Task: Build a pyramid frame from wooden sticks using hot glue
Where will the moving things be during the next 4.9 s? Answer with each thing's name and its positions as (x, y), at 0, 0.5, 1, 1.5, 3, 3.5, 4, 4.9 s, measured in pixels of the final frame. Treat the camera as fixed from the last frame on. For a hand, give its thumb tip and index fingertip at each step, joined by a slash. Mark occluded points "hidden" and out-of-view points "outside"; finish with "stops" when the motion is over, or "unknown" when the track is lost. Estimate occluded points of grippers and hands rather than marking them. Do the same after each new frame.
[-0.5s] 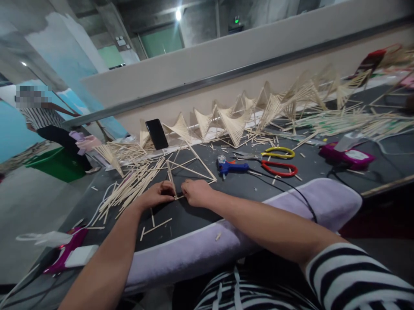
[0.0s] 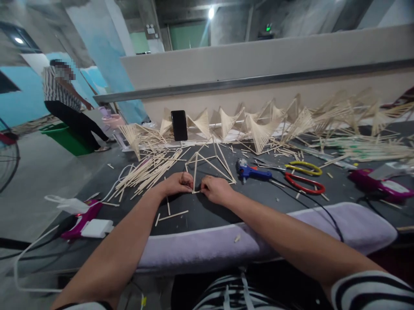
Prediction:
blue hot glue gun: (252, 172) (252, 172) (252, 172) (249, 170) (219, 202) (215, 196) stops
right hand: (203, 190)/(203, 190) (202, 189)/(201, 187) (203, 205)/(203, 201) (262, 176)/(251, 165) (218, 209)/(220, 209) (210, 204)/(214, 202) stops

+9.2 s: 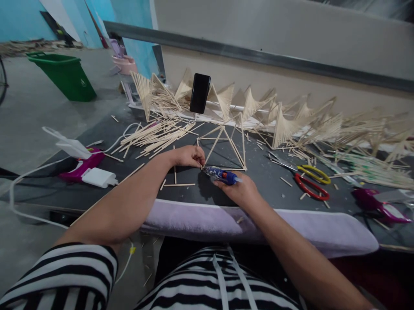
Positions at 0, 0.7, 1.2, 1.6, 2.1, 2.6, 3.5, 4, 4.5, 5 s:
blue hot glue gun: (221, 176) (224, 177) (236, 175) (264, 177) (275, 172) (280, 176) stops
right hand: (216, 182)/(223, 181) (218, 182)/(223, 181) (227, 183)/(231, 182) (256, 184)/(260, 181) (276, 180)/(279, 170) (219, 173)/(214, 170) (216, 167)/(214, 167) stops

